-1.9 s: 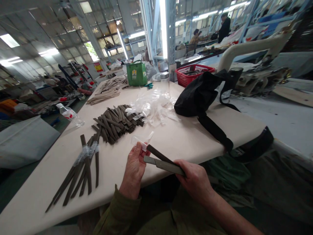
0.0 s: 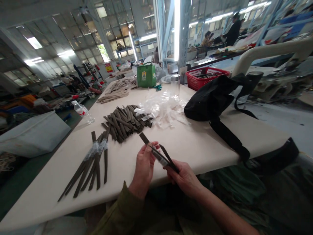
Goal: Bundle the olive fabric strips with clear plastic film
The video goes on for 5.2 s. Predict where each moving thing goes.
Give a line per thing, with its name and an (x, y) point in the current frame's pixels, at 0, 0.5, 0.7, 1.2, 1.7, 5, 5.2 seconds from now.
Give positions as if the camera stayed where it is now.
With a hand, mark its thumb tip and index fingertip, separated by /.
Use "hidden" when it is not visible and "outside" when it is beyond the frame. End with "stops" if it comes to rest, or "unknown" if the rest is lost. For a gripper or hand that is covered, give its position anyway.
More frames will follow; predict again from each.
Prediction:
bunch of olive fabric strips: (175, 168) (186, 155) (189, 154) (189, 153) (190, 152) (203, 150) (204, 159)
olive fabric strip: (163, 159) (133, 151) (104, 148) hidden hidden hidden hidden
clear plastic film sleeve: (159, 157) (128, 139) (102, 135) hidden hidden hidden hidden
left hand: (151, 144)/(153, 144) (128, 136)/(130, 134) (107, 130)/(106, 132) (121, 123)/(116, 123) (117, 117)/(116, 118) (93, 130)/(94, 131) (142, 139)/(143, 134)
right hand: (165, 166)/(165, 173) (175, 151)/(173, 154) (179, 149)/(177, 151) (178, 150)/(176, 152) (180, 148)/(177, 152) (191, 149)/(191, 153) (193, 157)/(193, 164)

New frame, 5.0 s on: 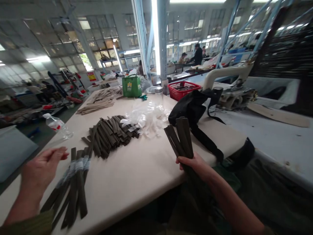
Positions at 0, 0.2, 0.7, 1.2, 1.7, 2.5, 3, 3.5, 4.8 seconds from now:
bunch of olive fabric strips: (187, 157) (189, 166) (189, 176) (196, 174) (195, 171) (166, 156) (161, 158) (164, 158) (180, 190)
clear plastic film sleeve: hidden hidden hidden (147, 124) (144, 129) (157, 158) (158, 165) (161, 173) (138, 158)
left hand: (72, 148)/(73, 149) (130, 153)/(130, 147) (171, 161)/(170, 160) (144, 131)/(143, 132) (141, 130)/(140, 134) (151, 161)/(150, 163) (154, 167)/(154, 169) (157, 169)/(159, 173) (144, 156)/(145, 158)
right hand: (177, 157)/(178, 161) (179, 165)/(180, 172) (179, 176)/(174, 176) (186, 172)/(187, 180) (185, 169)/(186, 177) (156, 157)/(155, 158) (155, 162)/(154, 160) (158, 164)/(157, 164) (176, 191)/(181, 198)

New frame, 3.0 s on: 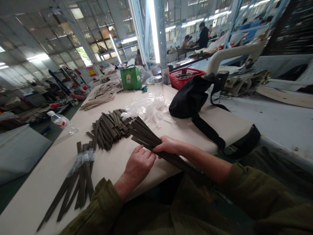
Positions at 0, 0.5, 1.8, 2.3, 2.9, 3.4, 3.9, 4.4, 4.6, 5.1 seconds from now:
bunch of olive fabric strips: (160, 148) (163, 148) (180, 177) (172, 166) (170, 166) (172, 167) (169, 164) (167, 166) (168, 163) (185, 145)
olive fabric strip: hidden hidden (171, 169) (163, 168) (164, 170) (164, 171) (162, 168) (159, 168) (154, 168) (119, 173)
clear plastic film sleeve: (155, 154) (157, 161) (138, 146) (146, 151) (156, 164) (157, 164) (153, 160) (151, 162) (143, 156) (110, 161)
left hand: (154, 157)/(154, 158) (156, 158)/(159, 162) (142, 146)/(144, 149) (150, 153)/(153, 151) (152, 155)/(155, 157) (150, 153)/(153, 153) (151, 156)/(152, 154) (151, 157)/(150, 154) (145, 154)/(143, 149) unknown
right hand: (155, 151)/(154, 150) (156, 154)/(156, 153) (175, 178)/(180, 184) (161, 167)/(165, 171) (161, 170)/(166, 174) (162, 169)/(166, 174) (158, 168)/(163, 172) (157, 168)/(161, 172) (157, 165)/(161, 168) (176, 143)/(175, 145)

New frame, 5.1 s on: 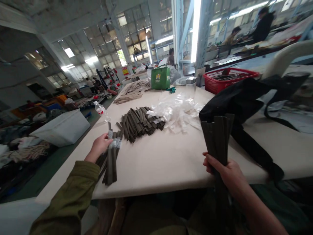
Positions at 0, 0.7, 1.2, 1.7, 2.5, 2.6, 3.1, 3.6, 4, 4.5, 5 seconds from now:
bunch of olive fabric strips: (219, 160) (218, 161) (217, 161) (222, 159) (185, 160) (187, 159) (183, 155) (180, 154) (178, 155) stops
olive fabric strip: (141, 167) (108, 161) stops
clear plastic film sleeve: (134, 153) (106, 149) stops
clear plastic film sleeve: hidden hidden (171, 127) (167, 130) (169, 156) (170, 157) (166, 164) (165, 174) (168, 175) (171, 193) (171, 178)
right hand: (206, 155)/(204, 156) (207, 157)/(203, 158) (206, 157)/(202, 158) (209, 153)/(207, 160) (170, 150)/(170, 144) (171, 149)/(171, 144) (169, 156)/(167, 148) (168, 158)/(165, 150) (169, 159)/(166, 153) stops

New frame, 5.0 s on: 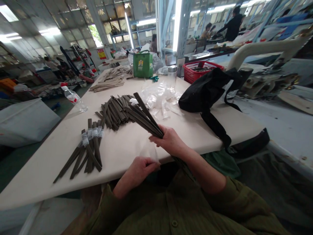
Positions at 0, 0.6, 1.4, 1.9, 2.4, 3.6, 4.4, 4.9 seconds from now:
bunch of olive fabric strips: (160, 134) (172, 155) (171, 156) (169, 151) (169, 153) (165, 152) (182, 140) (188, 135)
olive fabric strip: hidden (162, 153) (158, 154) (157, 148) (157, 151) (152, 146) (88, 153) (87, 152)
clear plastic film sleeve: (155, 155) (132, 135) (136, 137) (148, 141) (149, 144) (143, 142) (80, 141) (78, 145)
left hand: (159, 162)/(159, 169) (129, 129)/(132, 134) (141, 137)/(143, 138) (151, 140)/(154, 143) (143, 136)/(146, 136) (149, 144)/(152, 146) (94, 134)/(89, 129) (160, 119)/(160, 116)
right hand: (151, 139)/(151, 134) (162, 158)/(166, 159) (160, 159)/(163, 163) (159, 153)/(162, 160) (159, 153)/(162, 160) (153, 154)/(156, 158) (172, 136)/(172, 143) (182, 131)/(179, 135)

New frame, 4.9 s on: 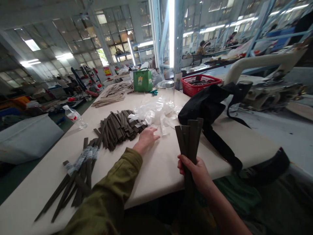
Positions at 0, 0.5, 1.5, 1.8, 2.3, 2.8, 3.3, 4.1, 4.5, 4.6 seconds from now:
bunch of olive fabric strips: (189, 160) (186, 161) (166, 141) (168, 148) (153, 169) (155, 167) (154, 168) (164, 187) stops
clear plastic film sleeve: (157, 133) (151, 148) (152, 150) (143, 155) (142, 177) (145, 183) (146, 185) (111, 155) stops
left hand: (159, 137)/(158, 134) (148, 141)/(148, 142) (144, 187)/(150, 186) (139, 179)/(140, 185) (145, 181)/(144, 186) (147, 189)/(152, 189) (148, 190)/(154, 196) (121, 157)/(124, 157) (124, 161)/(127, 159) (123, 160)/(126, 158)
right hand: (181, 155)/(179, 159) (177, 151)/(175, 156) (152, 134)/(157, 131) (153, 136)/(158, 134) (139, 174)/(143, 169) (143, 171)/(147, 167) (144, 171)/(147, 168) (153, 189)/(157, 189) (153, 185)/(156, 187) (153, 186)/(156, 186)

